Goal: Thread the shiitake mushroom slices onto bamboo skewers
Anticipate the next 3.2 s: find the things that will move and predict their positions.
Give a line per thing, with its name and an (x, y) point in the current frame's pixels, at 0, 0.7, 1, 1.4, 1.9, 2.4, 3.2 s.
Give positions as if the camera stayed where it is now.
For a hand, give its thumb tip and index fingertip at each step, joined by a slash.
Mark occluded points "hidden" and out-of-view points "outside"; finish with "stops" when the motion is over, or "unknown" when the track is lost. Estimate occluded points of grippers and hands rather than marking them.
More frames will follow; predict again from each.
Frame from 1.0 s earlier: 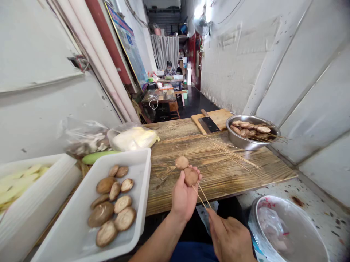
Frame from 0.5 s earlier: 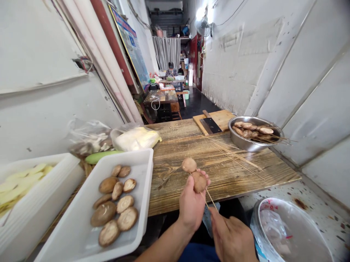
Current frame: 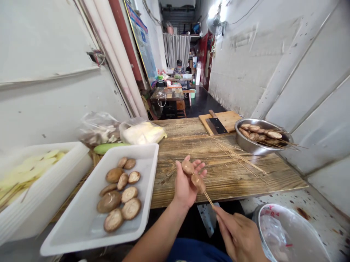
double skewer with two mushrooms: (197, 181) (196, 188) (197, 188) (199, 190) (204, 194) (194, 188) (195, 183)
left hand: (178, 160)/(189, 155) (181, 162)/(191, 163) (180, 163)/(191, 162) (185, 164)/(194, 164) (189, 167)/(200, 168) (177, 163)/(191, 157) (181, 161)/(190, 161)
right hand: (221, 219)/(214, 207) (219, 224)/(210, 211) (217, 228)/(209, 215) (216, 228)/(207, 215) (211, 219)/(203, 210) (206, 220)/(202, 221) (211, 212)/(205, 214)

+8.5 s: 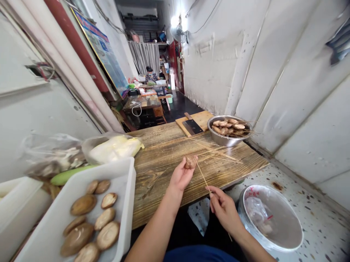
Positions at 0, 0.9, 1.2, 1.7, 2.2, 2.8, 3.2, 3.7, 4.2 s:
large shiitake mushroom: (190, 162) (188, 162) (188, 162) (189, 163) (192, 165) (189, 163) (193, 171) (198, 176) (194, 169)
bamboo skewer: (210, 192) (207, 191) (207, 191) (207, 191) (207, 193) (204, 189) (207, 189) (210, 191) (207, 185)
left hand: (185, 158)/(190, 154) (184, 159)/(186, 155) (184, 159)/(185, 155) (186, 160)/(185, 157) (190, 162)/(190, 158) (186, 159)/(188, 155) (190, 168)/(193, 158) (197, 174)/(198, 164) (192, 163)/(195, 158)
right hand: (210, 193)/(205, 188) (212, 201)/(204, 191) (212, 201)/(204, 191) (213, 202)/(205, 192) (212, 202)/(204, 192) (206, 198)/(198, 190) (214, 205)/(201, 196) (213, 202)/(204, 203) (210, 191)/(208, 201)

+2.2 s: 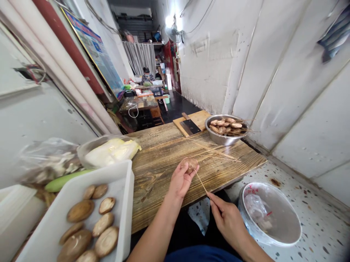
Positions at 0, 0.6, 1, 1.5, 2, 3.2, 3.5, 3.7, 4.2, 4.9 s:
large shiitake mushroom: (191, 166) (188, 164) (192, 172) (196, 177) (193, 170) (186, 168) (178, 167) (176, 168) (177, 169) (180, 169)
bamboo skewer: (207, 193) (203, 189) (206, 190) (209, 191) (206, 185) (209, 192) (203, 191) (203, 188) (193, 188) (195, 190)
bamboo skewer: hidden hidden hidden hidden hidden hidden hidden (210, 152) (197, 188) (201, 190)
left hand: (188, 163)/(188, 159) (184, 160)/(186, 156) (189, 169)/(191, 159) (195, 175)/(196, 165) (190, 164)/(194, 159) (179, 165)/(184, 160) (173, 164)/(175, 160) (169, 165)/(172, 161) (170, 164)/(175, 161) (174, 165)/(179, 161)
right hand: (212, 202)/(204, 193) (206, 198)/(197, 191) (214, 205)/(201, 197) (213, 203)/(203, 204) (209, 191)/(207, 201) (213, 161)/(214, 159) (209, 160)/(210, 155) (208, 157)/(210, 155) (207, 204)/(198, 196) (208, 205)/(199, 197)

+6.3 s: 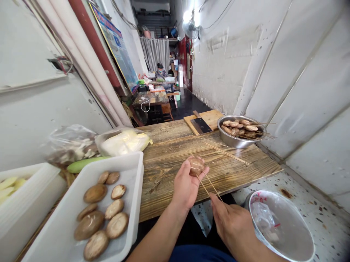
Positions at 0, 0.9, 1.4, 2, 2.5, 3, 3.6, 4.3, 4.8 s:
large shiitake mushroom: (196, 166) (194, 176) (198, 184) (191, 175) (198, 180) (177, 168) (180, 171) (179, 171) (188, 177)
bamboo skewer: (206, 189) (198, 197) (200, 205) (198, 196) (201, 195) (192, 189) (191, 200) (188, 196) (194, 205)
bamboo skewer: (215, 191) (215, 192) (217, 198) (210, 190) (213, 193) (197, 181) (197, 190) (195, 188) (199, 190)
left hand: (189, 161)/(195, 157) (186, 176)/(194, 163) (191, 183)/(199, 169) (184, 171)/(189, 162) (189, 174)/(195, 166) (168, 165)/(172, 158) (176, 162)/(179, 161) (171, 162)/(177, 160) (183, 166)/(187, 167)
right hand: (217, 205)/(211, 196) (210, 208)/(203, 201) (206, 212)/(202, 202) (206, 208)/(203, 199) (209, 204)/(204, 197) (198, 198)/(196, 200) (205, 204)/(201, 217) (201, 205)/(202, 213) (205, 210)/(199, 215)

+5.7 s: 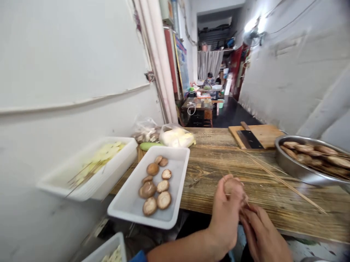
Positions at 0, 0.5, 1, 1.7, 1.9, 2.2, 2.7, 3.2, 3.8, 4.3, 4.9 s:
large shiitake mushroom: (234, 191) (240, 186) (246, 188) (251, 209) (255, 216) (247, 228) (246, 230) (252, 214) (252, 213) (286, 218) (308, 217)
small shiitake mushroom: (166, 175) (167, 175) (178, 167) (226, 165) (235, 165) (228, 160) (223, 157) (228, 160) (229, 160) (240, 153) (269, 158)
bamboo skewer: (242, 210) (246, 201) (252, 204) (267, 251) (268, 255) (264, 260) (254, 257) (257, 238) (258, 238) (289, 241) (312, 248)
bamboo skewer: (247, 205) (249, 197) (256, 201) (280, 254) (284, 258) (271, 259) (263, 260) (269, 238) (269, 237) (302, 246) (324, 253)
left hand: (241, 191)/(235, 179) (172, 175)/(171, 170) (177, 162)/(178, 159) (233, 160)/(230, 161) (233, 160)/(236, 160) (227, 159)/(229, 156) (224, 155)/(225, 153) (229, 158)/(232, 157) (229, 158)/(231, 156) (240, 142)/(244, 150) (261, 150)/(270, 153)
right hand: (247, 221)/(241, 214) (245, 208)/(243, 206) (254, 206)/(253, 203) (257, 227)/(251, 234) (260, 233)/(254, 241) outside/(255, 250) (254, 258)/(240, 254) (255, 233)/(244, 246) (256, 232)/(247, 242) (289, 237)/(271, 239) (292, 240)/(306, 242)

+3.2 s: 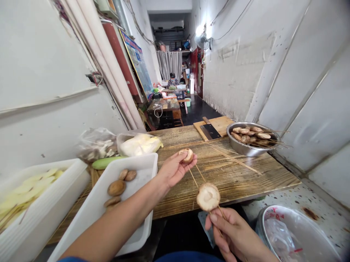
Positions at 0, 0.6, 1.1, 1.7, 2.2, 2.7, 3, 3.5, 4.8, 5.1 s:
large shiitake mushroom: (208, 197) (209, 197) (231, 190) (245, 183) (239, 194) (229, 202) (230, 201) (230, 201) (230, 198) (228, 195)
small shiitake mushroom: (186, 156) (187, 155) (196, 147) (222, 144) (217, 157) (211, 159) (212, 160) (213, 160) (220, 163) (220, 163)
bamboo skewer: (213, 216) (214, 216) (234, 207) (248, 206) (244, 214) (233, 219) (234, 219) (234, 219) (232, 216) (229, 212)
bamboo skewer: (221, 212) (221, 211) (242, 207) (254, 205) (254, 213) (243, 219) (244, 219) (244, 218) (242, 216) (239, 213)
left hand: (187, 153)/(189, 152) (186, 153)/(187, 151) (195, 137)/(198, 143) (213, 139)/(219, 140) (212, 151)/(219, 152) (207, 154)/(213, 153) (208, 154)/(213, 152) (210, 154)/(214, 152) (217, 158)/(221, 156) (218, 159)/(222, 157)
right hand: (210, 214)/(205, 229) (211, 212)/(207, 223) (232, 205)/(224, 211) (236, 206)/(246, 202) (249, 219)/(242, 225) (237, 222)/(232, 237) (239, 222)/(234, 237) (240, 222)/(235, 237) (236, 219)/(234, 235) (233, 215)/(231, 231)

